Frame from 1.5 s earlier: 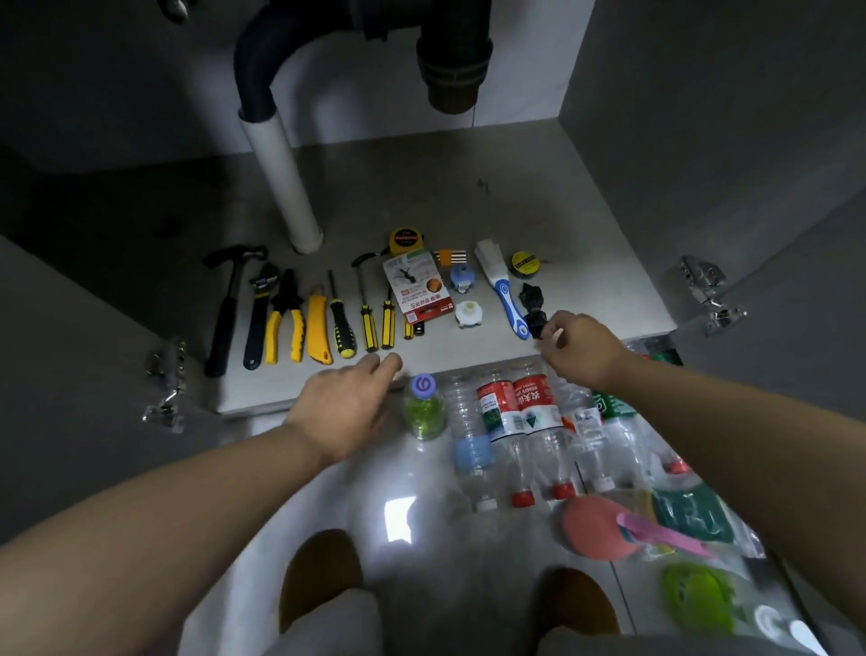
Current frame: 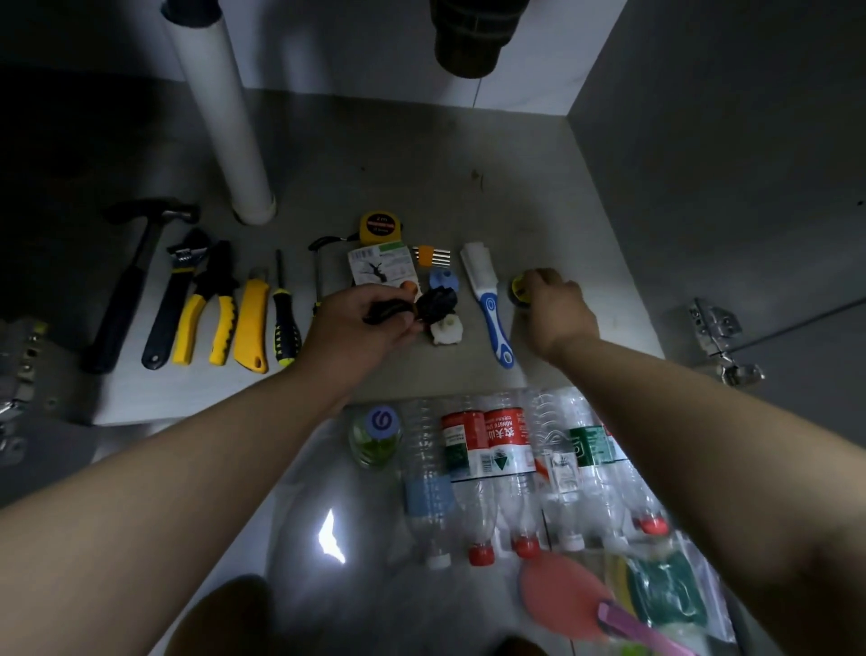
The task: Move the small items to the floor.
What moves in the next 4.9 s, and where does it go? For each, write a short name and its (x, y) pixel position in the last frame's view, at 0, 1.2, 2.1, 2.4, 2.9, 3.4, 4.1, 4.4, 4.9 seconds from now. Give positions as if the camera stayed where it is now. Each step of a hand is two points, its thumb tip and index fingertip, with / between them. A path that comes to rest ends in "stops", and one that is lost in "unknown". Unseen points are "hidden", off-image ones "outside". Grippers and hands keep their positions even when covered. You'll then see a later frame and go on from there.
black plastic fittings: (422, 307) (295, 461) (261, 468) (281, 445) (281, 452) (282, 460) stops
yellow-labelled tape roll: (521, 288) (358, 536) (312, 449) (327, 440) stops
blue and white brush: (487, 303) (487, 303) (487, 303) (487, 303) (487, 303) (488, 299) (502, 277) (383, 270) (213, 487)
left hand: (405, 318)/(411, 298) (276, 475)/(270, 470) (234, 492)/(236, 481) (257, 489)/(272, 452) (296, 464)/(314, 459) (396, 333)/(414, 340) (405, 336)/(416, 330) (406, 274)/(408, 280) (215, 508)/(221, 506)
right hand: (527, 312)/(524, 282) (352, 559)/(357, 543) (313, 556)/(304, 468) (320, 544)/(322, 455) (414, 534)/(430, 537) (491, 357)/(511, 337) (492, 338)/(500, 338) (396, 360)/(406, 348) (389, 356)/(377, 362)

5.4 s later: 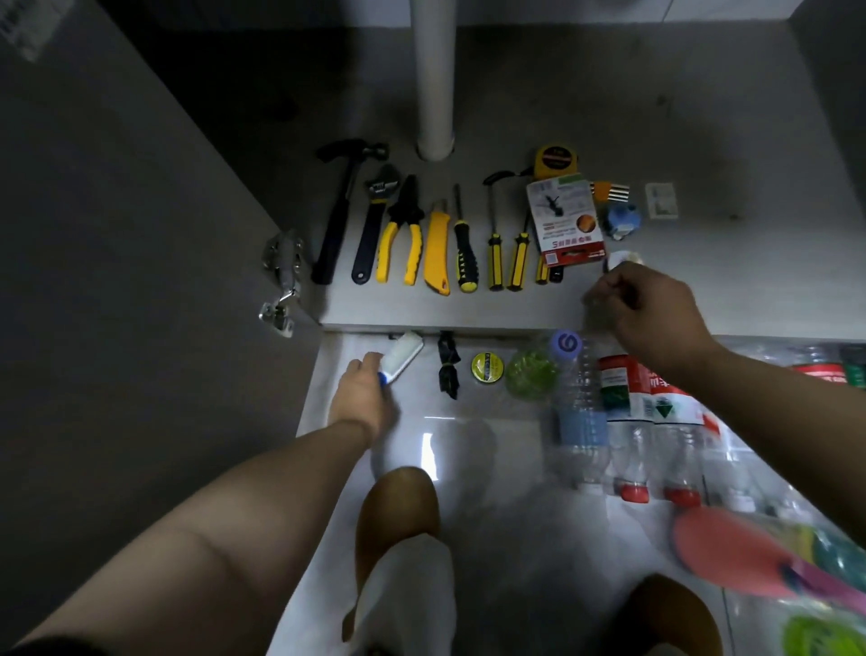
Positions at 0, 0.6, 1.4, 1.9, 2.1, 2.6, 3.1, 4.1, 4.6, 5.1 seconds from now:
small white round fitting: (624, 260) (627, 267) (590, 258) (525, 249) (523, 262) (494, 362) (418, 404) (418, 388) stops
small blue round fitting: (622, 219) (622, 219) (622, 219) (619, 218) (629, 241) (552, 339) (478, 433) (470, 398) (481, 392) (481, 392)
left hand: (376, 387)/(380, 363) (498, 295)/(505, 291) (627, 279)/(619, 235) (545, 258)/(546, 237) (537, 255)/(544, 250) (508, 356)/(509, 342) (420, 412)/(424, 404) (410, 419)/(422, 406) (425, 391)/(433, 379) (518, 263)/(538, 260)
right hand: (608, 291)/(594, 296) (643, 294)/(651, 259) (615, 250)/(613, 251) (626, 213)/(625, 211) (634, 230)/(641, 226) (614, 421)/(620, 417) (486, 434)/(481, 431) (471, 447)/(466, 406) (489, 452)/(479, 428) (643, 310)/(642, 319)

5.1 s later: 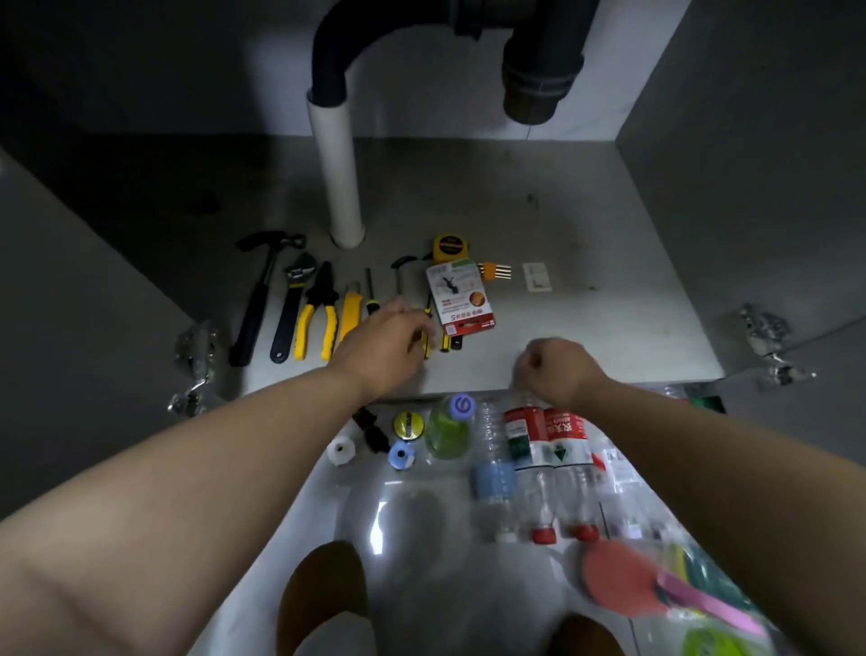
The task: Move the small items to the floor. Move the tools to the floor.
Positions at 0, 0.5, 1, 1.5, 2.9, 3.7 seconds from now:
red and white card package: (460, 298) (461, 292) (506, 314) (634, 442) (619, 440) (619, 440)
hex key set in orange holder: (491, 271) (491, 271) (491, 271) (491, 271) (443, 307) (397, 308)
yellow tape measure: (451, 249) (451, 249) (451, 249) (451, 249) (451, 249) (479, 261)
left hand: (415, 339)/(433, 335) (430, 340)/(442, 316) (459, 299)/(446, 296) (504, 344)/(517, 345) (437, 297)/(440, 299) (383, 298)/(386, 291)
right hand: (522, 371)/(524, 378) (484, 312)/(486, 318) (548, 314)/(536, 313) (664, 428)/(673, 441) (448, 311)/(447, 297) (482, 271)/(479, 253)

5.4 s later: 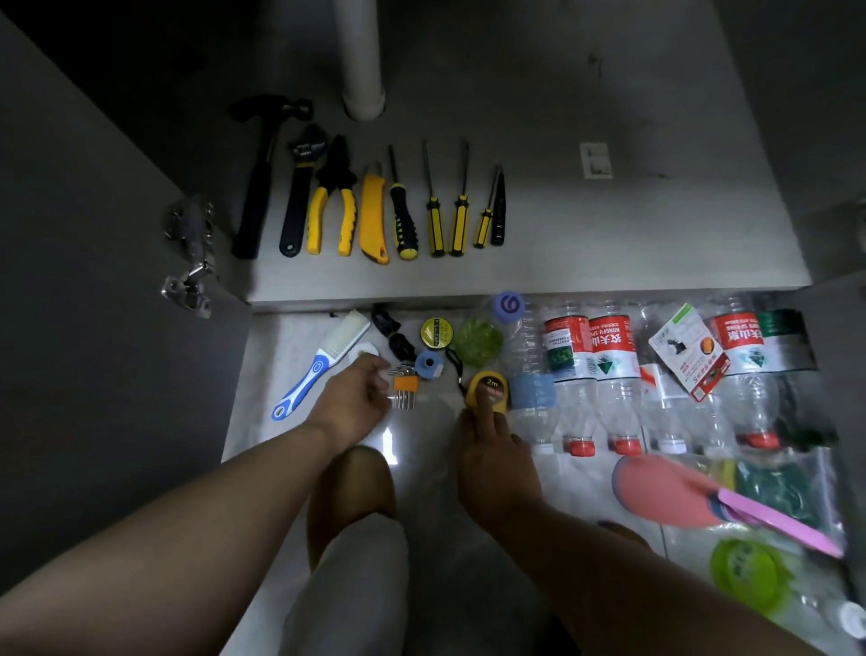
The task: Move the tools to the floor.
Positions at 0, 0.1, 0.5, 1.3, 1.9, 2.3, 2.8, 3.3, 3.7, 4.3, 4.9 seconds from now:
small yellow screwdriver: (486, 220) (486, 220) (486, 220) (486, 220) (486, 220) (529, 203) (464, 247) (370, 416) (405, 442) (421, 428) (418, 435)
slim black tester pen: (499, 211) (499, 211) (499, 211) (499, 198) (545, 212) (584, 236) (543, 400) (487, 457) (474, 437) (473, 442) (477, 443)
left hand: (380, 399)/(386, 370) (379, 403)/(391, 376) (387, 362)/(403, 364) (475, 223)/(444, 216) (506, 225)/(498, 210) (507, 237)/(516, 228) (422, 295)/(435, 265) (342, 443)/(359, 429) (385, 468)/(393, 454) (418, 458)/(416, 436) (398, 286)/(406, 276)

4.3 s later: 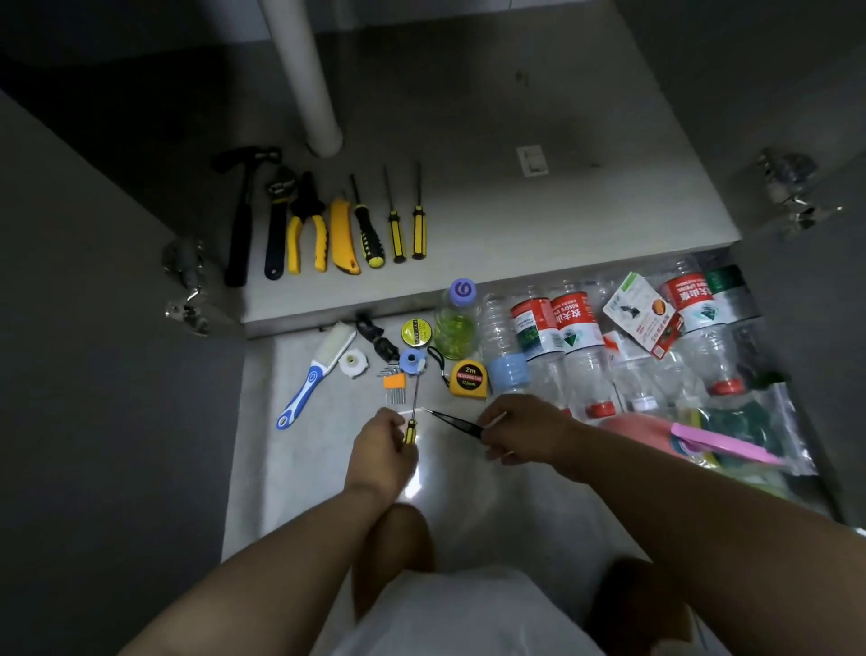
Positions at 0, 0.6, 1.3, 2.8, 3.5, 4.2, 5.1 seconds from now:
black-handled claw hammer: (242, 214) (242, 214) (244, 202) (332, 449) (349, 419) (335, 432) (335, 432)
long yellow flathead screwdriver: (418, 218) (418, 218) (416, 209) (484, 463) (548, 460) (521, 446) (521, 446)
long yellow Phillips screwdriver: (394, 222) (394, 222) (394, 222) (394, 222) (394, 222) (394, 222) (397, 203)
left hand: (411, 444)/(407, 424) (366, 287)/(371, 277) (267, 240)/(236, 220) (331, 476)/(327, 459) (365, 451)/(373, 436) (302, 281)/(304, 253) (275, 243)/(265, 237)
right hand: (487, 435)/(480, 429) (451, 274)/(441, 279) (419, 235)/(434, 233) (500, 495)/(506, 485) (567, 468)/(572, 449) (408, 252)/(400, 247) (404, 230)/(415, 228)

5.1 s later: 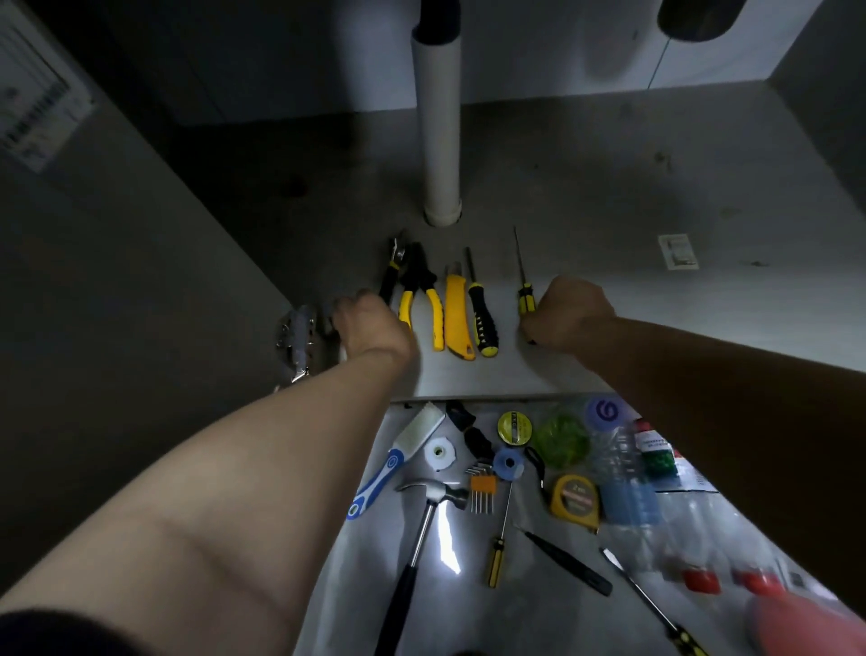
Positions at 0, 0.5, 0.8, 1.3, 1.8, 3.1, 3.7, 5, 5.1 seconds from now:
long yellow Phillips screwdriver: (525, 291) (538, 383) (569, 589) (595, 638) (608, 623) (604, 617) stops
black-handled adjustable wrench: (388, 280) (435, 410) (435, 557) (458, 543) (465, 541) (448, 578) stops
yellow-handled pliers: (419, 293) (419, 293) (419, 293) (419, 293) (419, 293) (420, 291) (427, 454) (365, 596) hidden
screwdriver with black dotted grip: (480, 310) (480, 310) (480, 310) (480, 310) (480, 310) (483, 297) (476, 398) (577, 630) (572, 628)
left hand: (381, 315)/(370, 306) (431, 456)/(423, 465) (430, 608)/(421, 619) (446, 630)/(446, 571) (463, 601)/(467, 570) (448, 309)/(405, 294) (448, 492)/(415, 449) (442, 503)/(455, 475) (453, 449)/(456, 427)
right hand: (528, 321)/(544, 321) (549, 440)/(561, 433) (583, 641)/(605, 637) outside/(616, 650) (643, 653)/(638, 595) (487, 330)/(501, 313) (471, 436)/(493, 421) (624, 649)/(614, 596) (604, 617)/(600, 585)

